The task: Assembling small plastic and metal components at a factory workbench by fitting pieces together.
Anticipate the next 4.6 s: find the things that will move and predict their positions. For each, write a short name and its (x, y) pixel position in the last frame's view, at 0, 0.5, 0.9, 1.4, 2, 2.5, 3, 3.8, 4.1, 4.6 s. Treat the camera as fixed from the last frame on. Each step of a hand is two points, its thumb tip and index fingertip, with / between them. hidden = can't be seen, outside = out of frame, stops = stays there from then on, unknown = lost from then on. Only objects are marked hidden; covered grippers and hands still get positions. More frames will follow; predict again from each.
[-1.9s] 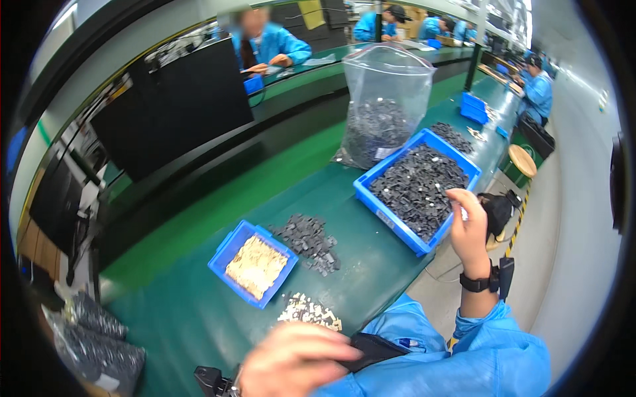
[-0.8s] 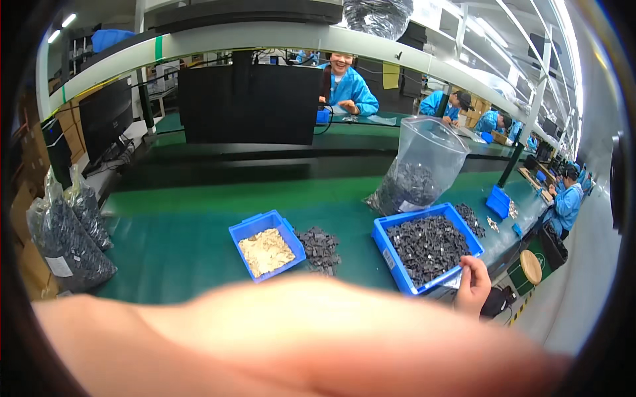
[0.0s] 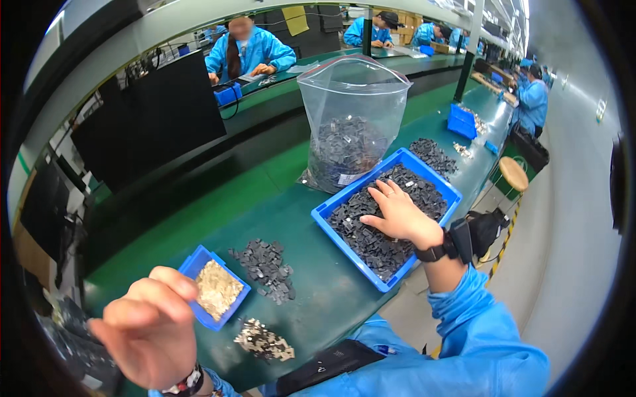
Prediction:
left hand: (84, 318)/(148, 318) (121, 297)/(132, 285) (151, 290)/(166, 283) stops
right hand: (367, 218)/(373, 191) (391, 249)/(379, 226) (398, 195)/(396, 176) (387, 243)/(382, 221) (388, 199)/(395, 175) (402, 260)/(387, 241) (409, 281)/(387, 267) (432, 217)/(425, 206) (455, 210)/(442, 201) (448, 212)/(444, 209)

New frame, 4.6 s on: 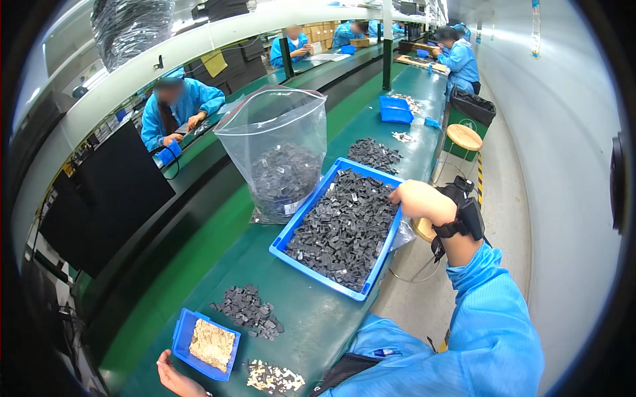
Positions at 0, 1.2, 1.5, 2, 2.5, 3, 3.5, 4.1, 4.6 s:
pile of dark gray plastic pieces: (249, 311) (249, 311) (249, 311) (249, 311) (243, 309) (242, 294) (244, 284) (244, 291) (244, 293)
left hand: (156, 362)/(168, 352) (159, 361)/(171, 353) (164, 361)/(173, 354) (190, 353)/(169, 343) (189, 365)/(158, 348) (192, 362)/(163, 344) (196, 361)/(166, 341) (193, 362)/(169, 338) (192, 358)/(173, 334)
right hand: (401, 202)/(397, 200) (348, 253)/(328, 241) (332, 259)/(323, 234) (326, 260)/(309, 242) (280, 343)/(237, 312) (233, 329)/(217, 313) (246, 307)/(241, 301) (249, 310)/(236, 278) (272, 360)/(262, 358)

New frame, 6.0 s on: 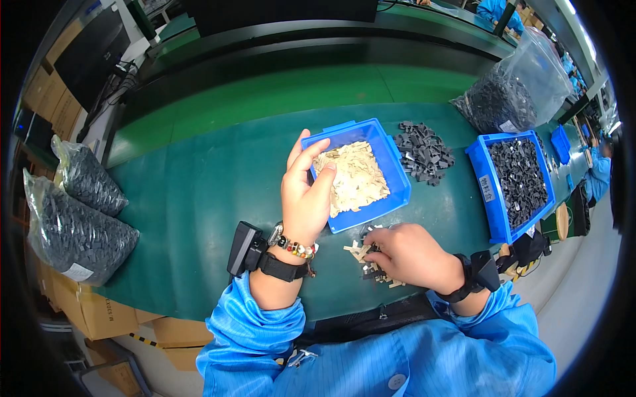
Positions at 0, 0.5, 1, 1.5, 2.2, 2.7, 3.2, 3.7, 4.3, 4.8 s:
small black strip with beige backing: hidden (381, 244) (366, 188) (358, 185) (359, 183) (363, 186) (357, 189) (357, 193) (375, 180) (356, 191)
left hand: (332, 165)/(328, 140) (326, 166)/(323, 140) (358, 199)/(358, 191) (346, 192)/(349, 191) (345, 189)/(346, 188) (348, 192)/(349, 185) (343, 199)/(346, 195) (342, 198)/(342, 196) (342, 192)/(340, 192) (345, 192)/(345, 195)
right hand: (370, 258)/(371, 249) (383, 249)/(383, 250) (371, 193)/(367, 188) (365, 195)/(360, 186) (376, 184)/(371, 176) (372, 192)/(371, 191) (363, 198)/(358, 194) (364, 200)/(360, 194) (385, 185)/(377, 181) (374, 202)/(365, 193)

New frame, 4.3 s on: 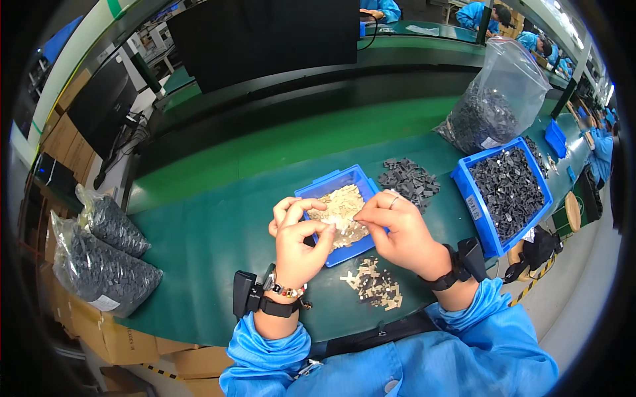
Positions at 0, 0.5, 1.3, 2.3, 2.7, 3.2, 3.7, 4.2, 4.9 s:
small black strip with beige backing: (354, 220) (339, 230) (343, 215) (337, 178) (335, 165) stops
small black strip with beige backing: hidden hidden hidden hidden hidden hidden (375, 255) (360, 221) (360, 228)
left hand: (333, 231)/(332, 231) (335, 231)/(336, 233) (337, 227)/(336, 220) (322, 222)/(303, 187) (319, 217)/(303, 185) (319, 217)/(300, 184) (323, 217)/(322, 191) (349, 232)/(350, 226) (335, 221)/(336, 221)
right hand: (367, 222)/(359, 219) (358, 237)/(349, 231) (349, 218)/(351, 217) (343, 168)/(354, 158) (363, 280)/(356, 274) (368, 284)/(363, 278) (375, 253)/(375, 258) (359, 219)/(359, 221) (379, 226)/(366, 224)

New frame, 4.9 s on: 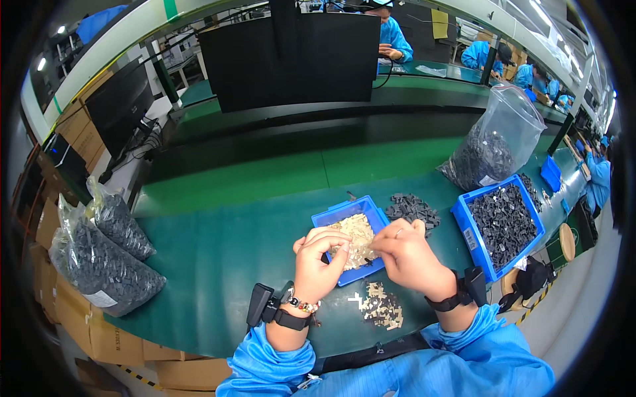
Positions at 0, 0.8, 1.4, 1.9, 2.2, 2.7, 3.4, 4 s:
small black strip with beige backing: (369, 254) (366, 248) (350, 246) (350, 250) (348, 248) (350, 251) (350, 254) (353, 245)
left hand: (347, 247)/(348, 247) (353, 252)/(355, 249) (346, 253)/(347, 250) (345, 253)/(344, 249) (345, 252)/(345, 249) (346, 260)/(348, 256) (345, 258)/(348, 255) (344, 247)/(343, 248)
right hand: (385, 252)/(375, 251) (375, 253)/(372, 241) (355, 248)/(359, 231) (357, 252)/(351, 248) (356, 253)/(351, 247) (360, 261)/(356, 254) (361, 258)/(359, 253) (365, 245)/(366, 243)

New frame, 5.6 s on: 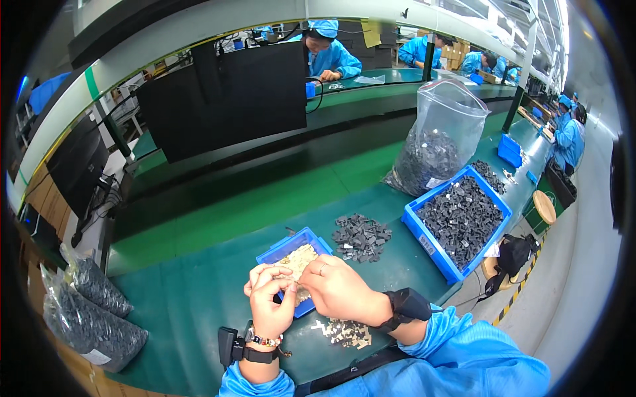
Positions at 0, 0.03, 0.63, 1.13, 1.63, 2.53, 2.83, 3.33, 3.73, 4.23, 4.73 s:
small blue bin of beige pieces: (295, 268) (295, 268) (295, 268) (295, 268) (295, 268) (295, 268) (295, 268) (295, 268) (295, 268) (308, 270) (306, 276)
small black strip with beige backing: (296, 284) (297, 286) (300, 281) (298, 280) (300, 279) (292, 277) (289, 284) (290, 275) (311, 271) (311, 223) (311, 226)
left hand: (295, 288)/(294, 288) (295, 289)/(294, 289) (293, 285)/(295, 283) (294, 285)/(294, 281) (287, 286)/(287, 286) (286, 286)/(287, 289) (286, 287)/(289, 290) (289, 283)/(291, 277) (305, 285)/(304, 278) (283, 279)/(272, 256) (276, 278)/(272, 257)
right hand: (307, 286)/(303, 283) (307, 286)/(303, 284) (308, 282)/(306, 278) (307, 283)/(304, 282) (310, 279)/(308, 277) (311, 282)/(302, 274) (306, 292)/(297, 286) (298, 281)/(298, 276) (312, 275)/(312, 276) (311, 226)/(314, 229) (309, 225)/(318, 232)

